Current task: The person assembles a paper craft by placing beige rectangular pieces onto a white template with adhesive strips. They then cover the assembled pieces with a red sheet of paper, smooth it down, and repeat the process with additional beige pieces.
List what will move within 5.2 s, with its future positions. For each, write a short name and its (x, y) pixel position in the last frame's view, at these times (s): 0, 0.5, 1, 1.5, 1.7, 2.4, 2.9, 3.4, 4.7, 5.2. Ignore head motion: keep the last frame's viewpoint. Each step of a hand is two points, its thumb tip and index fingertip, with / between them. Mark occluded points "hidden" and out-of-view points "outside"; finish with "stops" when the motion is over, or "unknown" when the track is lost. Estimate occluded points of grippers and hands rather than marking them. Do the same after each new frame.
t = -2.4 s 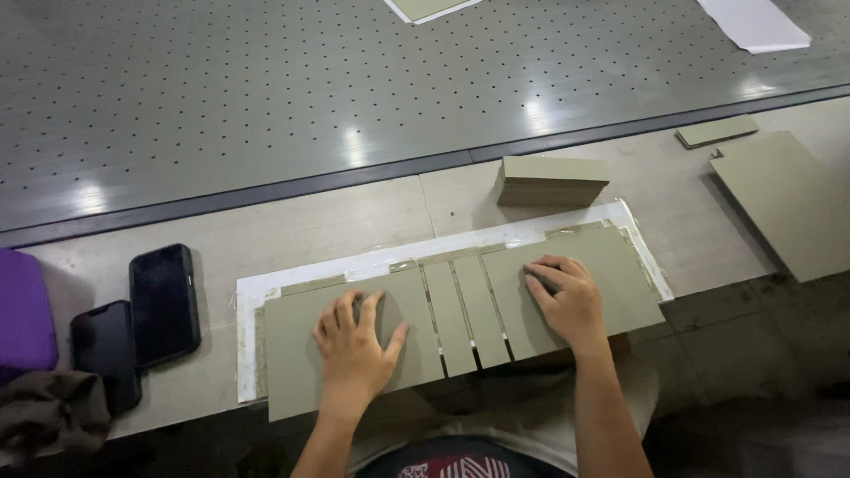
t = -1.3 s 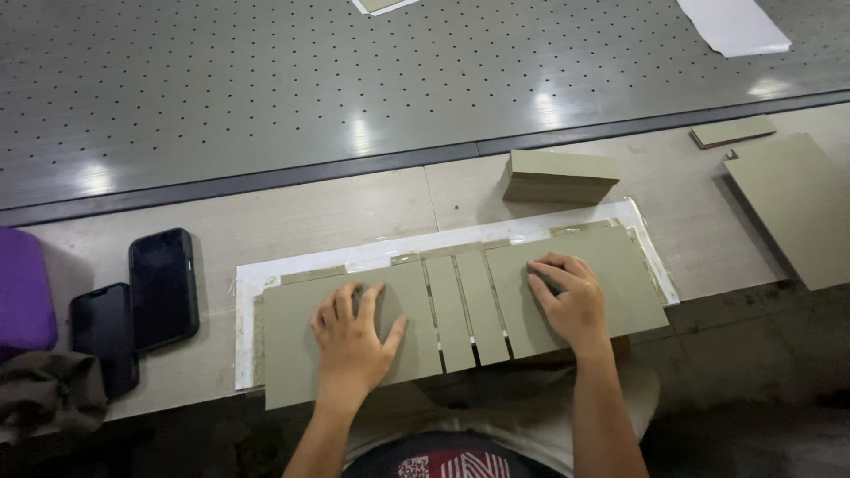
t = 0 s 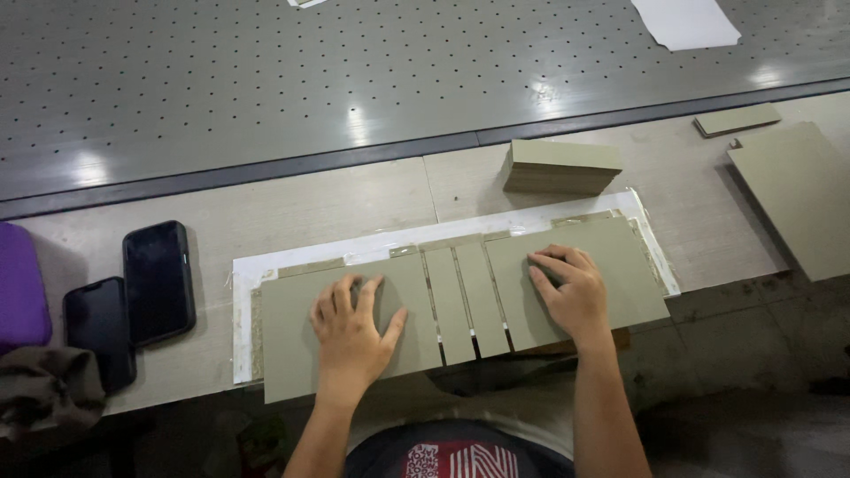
red paper sheet with white back: (687, 21) (687, 21) (687, 21) (687, 21) (687, 21) (687, 21) (687, 21) outside hidden (557, 132)
left hand: (403, 321)/(378, 290) (402, 322)/(379, 290) (403, 323)/(378, 289) (402, 321)/(378, 289) (403, 322)/(379, 288) (414, 332)/(380, 289) (414, 331)/(379, 290) (421, 335)/(373, 294) (298, 311)/(300, 291) (248, 244)/(221, 238)
right hand: (536, 277)/(532, 266) (535, 278)/(532, 266) (535, 278)/(531, 265) (536, 281)/(530, 267) (533, 290)/(529, 269) (525, 301)/(528, 268) (523, 300)/(527, 263) (499, 74)/(502, 69) unknown

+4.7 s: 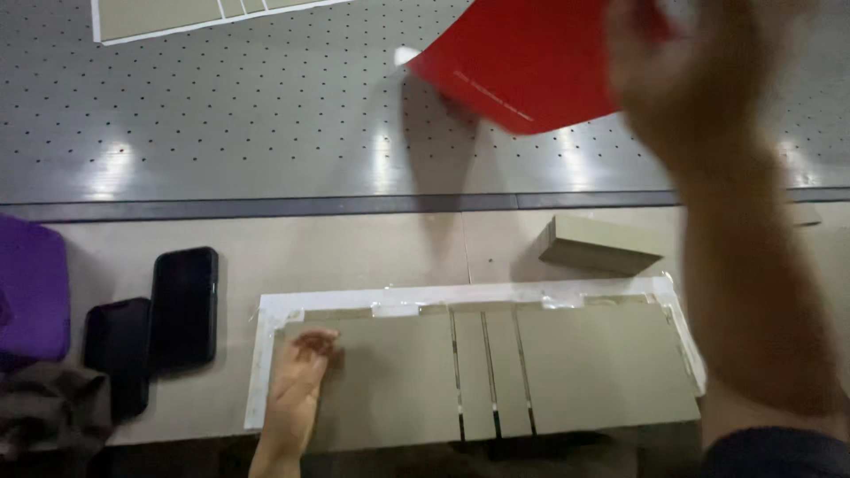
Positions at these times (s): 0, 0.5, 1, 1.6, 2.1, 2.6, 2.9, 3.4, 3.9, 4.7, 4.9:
red paper sheet with white back: hidden (636, 255) (624, 405) (572, 398) (557, 362) (550, 353) (545, 355) (495, 370) (470, 375) stops
left hand: (323, 363)/(326, 341) (286, 293)/(258, 281) (171, 351)/(155, 363) (266, 369)/(266, 361) (272, 359)/(281, 334) (270, 353)/(280, 330) (271, 351)/(283, 331) (279, 351)/(294, 325) (280, 351)/(299, 328) stops

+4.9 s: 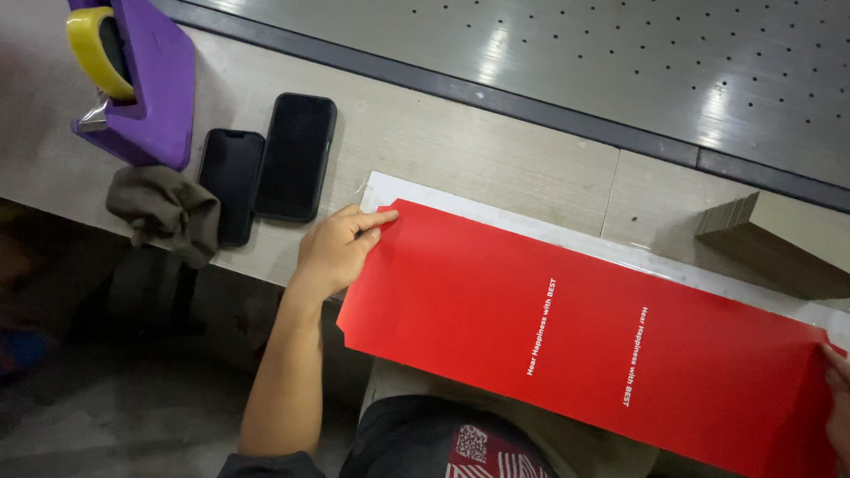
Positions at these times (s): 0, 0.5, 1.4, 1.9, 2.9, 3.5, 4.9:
red paper sheet with white back: (588, 343) (589, 343) (587, 346) (587, 345) (637, 351) (603, 354) (632, 373)
left hand: (373, 236)/(396, 221) (375, 238)/(396, 221) (379, 243)/(399, 225) (374, 240)/(398, 224) (372, 245)/(378, 226) (376, 253)/(383, 228) (447, 311)/(432, 256)
right hand: (818, 352)/(799, 351) (821, 354)/(808, 347) (832, 368)/(823, 342) (842, 367)/(826, 342) (839, 372)/outside outside (693, 383)/(745, 358)

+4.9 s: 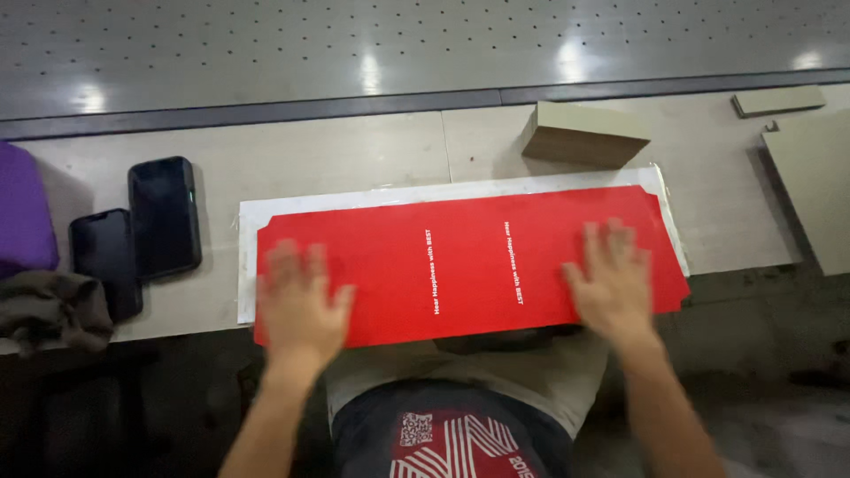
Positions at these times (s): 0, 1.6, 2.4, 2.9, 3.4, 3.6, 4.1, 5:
red paper sheet with white back: (473, 267) (73, 38) stops
large beige cardboard panel: (817, 191) (817, 191) (800, 179) (600, 261) (576, 251) stops
large beige cardboard panel: hidden hidden hidden (823, 161) (823, 161) (823, 161) (823, 161) (815, 113)
left hand: (352, 297)/(319, 255) outside (344, 294)/(347, 265) (466, 306)/(481, 285) (536, 318)/(533, 280) (532, 310)/(526, 274) (514, 284)/(523, 268) (360, 316)/(362, 307)
right hand: (570, 271)/(593, 235) outside (783, 229)/(811, 189) (604, 317)/(589, 308) (575, 310)/(562, 300) (572, 306)/(560, 296) (796, 214)/(848, 192) (718, 250)/(724, 224)

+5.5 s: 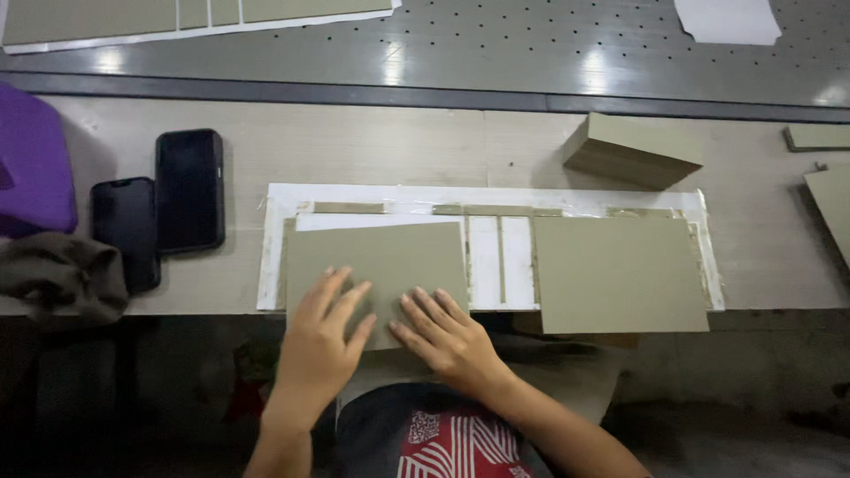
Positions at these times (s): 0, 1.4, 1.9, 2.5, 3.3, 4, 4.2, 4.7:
narrow beige cardboard strip: (644, 137) (644, 137) (644, 145) (515, 282) (516, 272) stops
narrow beige cardboard strip: hidden hidden hidden (642, 141) (642, 141) (484, 288) (480, 286) (481, 275)
left hand: (372, 325)/(368, 291) (383, 294)/(380, 267) (388, 295)/(391, 262) (521, 323)/(522, 287) (519, 289)/(519, 266) (453, 286)/(461, 257) (475, 303)/(477, 272) (482, 307)/(484, 269)
right hand: (416, 345)/(394, 329) (453, 324)/(440, 282) (593, 158)/(599, 147) (536, 361)/(522, 352) (599, 190)/(617, 171) (510, 357)/(500, 330) (486, 382)/(486, 343) (491, 345)/(492, 328)

